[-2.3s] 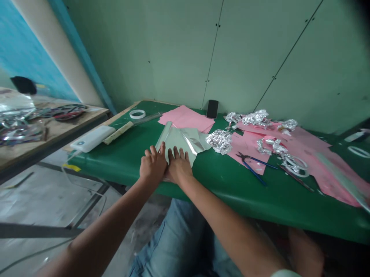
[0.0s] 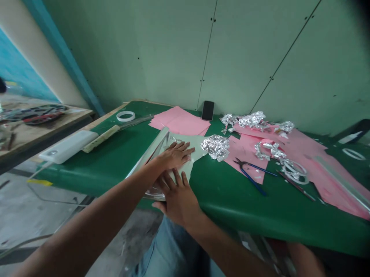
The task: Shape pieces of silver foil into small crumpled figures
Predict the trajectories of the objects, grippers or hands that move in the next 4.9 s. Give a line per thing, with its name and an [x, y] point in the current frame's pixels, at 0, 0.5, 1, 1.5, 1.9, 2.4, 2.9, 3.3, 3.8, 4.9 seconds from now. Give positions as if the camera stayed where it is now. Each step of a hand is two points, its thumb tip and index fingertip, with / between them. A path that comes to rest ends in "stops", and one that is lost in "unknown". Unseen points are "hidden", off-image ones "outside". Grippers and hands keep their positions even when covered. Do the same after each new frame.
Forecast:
roll of silver foil: [149, 154] [149, 154] [149, 154] [145, 141] [130, 150] stops
small squarish foil sheet: [158, 189] [168, 187] [185, 191] [204, 196] [223, 196] [214, 184] [215, 183] [215, 185] [214, 185] [241, 180]
long foil sheet: [190, 145] [190, 146] [191, 146] [175, 143] [175, 136] stops
left hand: [188, 158]/[194, 150] [188, 158]/[194, 150] [193, 147]/[197, 140] [147, 148]/[141, 137] [217, 188]/[222, 179] [201, 199]/[203, 196] [199, 191]/[196, 194] [198, 196]/[200, 194] [196, 192]/[195, 194] [240, 172]/[239, 176]
right hand: [153, 205]/[158, 175] [160, 211]/[159, 180] [183, 216]/[170, 197] [213, 209]/[203, 201] [240, 203]/[226, 196] [234, 215]/[227, 211] [231, 196]/[235, 204] [233, 212]/[227, 205] [236, 202]/[233, 202] [255, 182]/[247, 181]

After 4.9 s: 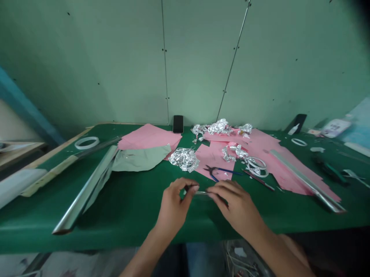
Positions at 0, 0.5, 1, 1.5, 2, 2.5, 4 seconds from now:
small squarish foil sheet: [201, 192] [208, 158] [202, 158] [199, 158] [196, 127] [205, 128] hidden
left hand: [198, 184]/[199, 188] [188, 146]/[194, 143] [195, 150]/[195, 149] [193, 148]/[192, 150] [182, 137]/[182, 138] [190, 140]/[188, 144] [191, 148]/[190, 146]
right hand: [212, 191]/[207, 191] [204, 144]/[202, 147] [198, 146]/[197, 147] [197, 149]/[195, 148] [192, 145]/[192, 145] [197, 140]/[199, 143] [194, 146]/[193, 148]

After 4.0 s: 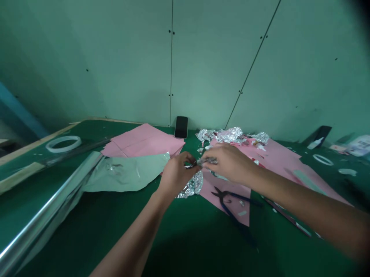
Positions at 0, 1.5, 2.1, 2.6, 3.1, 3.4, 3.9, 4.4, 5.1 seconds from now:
crumpled foil figure: [193, 182] [195, 183] [196, 184] [195, 181] [191, 180] [196, 185] [194, 182] [193, 178] [195, 175]
left hand: [199, 166]/[198, 162] [199, 168]/[199, 159] [197, 161]/[201, 160] [198, 163]/[197, 162] [193, 158]/[195, 158] [200, 162]/[202, 162] [197, 160]/[197, 163] [193, 156]/[192, 161] [195, 157]/[192, 161]
right hand: [204, 164]/[203, 167] [202, 167]/[207, 171] [207, 164]/[204, 165] [211, 164]/[206, 161] [208, 164]/[202, 157] [205, 168]/[201, 164] [205, 169]/[203, 161] unknown

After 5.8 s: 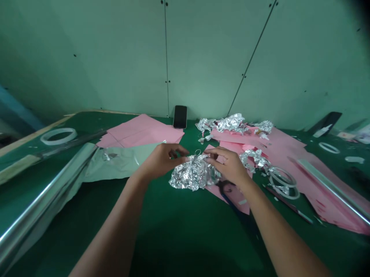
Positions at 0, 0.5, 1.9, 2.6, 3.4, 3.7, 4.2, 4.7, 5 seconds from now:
crumpled foil figure: [194, 172] [194, 168] [194, 165] [198, 169] [206, 162] [198, 169] [193, 165] [193, 160] [202, 164]
left hand: [188, 158]/[187, 155] [186, 156]/[191, 153] [179, 161]/[184, 156] [202, 153]/[199, 156] [206, 161]/[206, 162] [199, 152]/[200, 149] [192, 149]/[193, 150] [191, 147]/[192, 147] [199, 152]/[200, 153]
right hand: [206, 159]/[203, 154] [206, 159]/[199, 158] [210, 165]/[205, 156] [208, 158]/[205, 155] [210, 165]/[208, 157] [213, 150]/[207, 151] [209, 157]/[204, 150] [203, 164]/[197, 164] [216, 152]/[211, 143]

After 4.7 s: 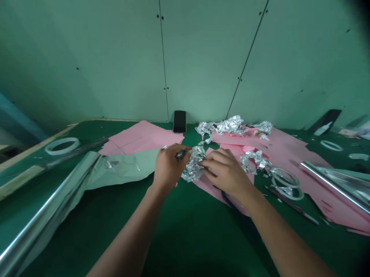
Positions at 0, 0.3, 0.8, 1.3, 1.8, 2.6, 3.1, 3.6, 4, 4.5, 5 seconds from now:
crumpled foil figure: [194, 165] [203, 168] [199, 177] [195, 175] [200, 171] [200, 172] [196, 174] [198, 174] [197, 175] stops
left hand: [191, 151]/[192, 152] [199, 156]/[201, 156] [202, 159]/[203, 161] [188, 166]/[190, 156] [189, 162]/[193, 155] [207, 168]/[208, 157] [204, 162]/[202, 161] [203, 167]/[204, 159] [201, 160]/[202, 149] [192, 167]/[191, 165] [180, 158]/[187, 149]
right hand: [203, 168]/[198, 168] [216, 155]/[211, 147] [208, 164]/[206, 160] [208, 165]/[203, 159] [207, 166]/[204, 161] [206, 175]/[204, 168] [206, 169]/[209, 172] [209, 165]/[215, 173] [206, 171]/[207, 166] [195, 163]/[193, 164] [204, 162]/[198, 154]

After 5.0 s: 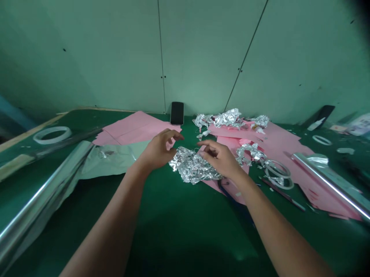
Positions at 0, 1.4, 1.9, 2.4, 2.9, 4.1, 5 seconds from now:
roll of silver foil: [45, 190] [11, 192] outside outside outside stops
long foil sheet: [114, 159] [114, 159] [124, 174] [134, 175] [115, 195] [179, 240] [181, 228]
left hand: [176, 149]/[184, 140] [69, 184]/[50, 165] [55, 196]/[49, 183] [39, 190]/[35, 178] [83, 178]/[93, 162] [157, 267]/[162, 237] [141, 265]/[143, 259]
right hand: [200, 153]/[195, 145] [201, 199]/[191, 188] [81, 185]/[95, 169] [83, 192]/[111, 168] [110, 204]/[114, 181] [205, 246]/[209, 235] [200, 242]/[204, 256]

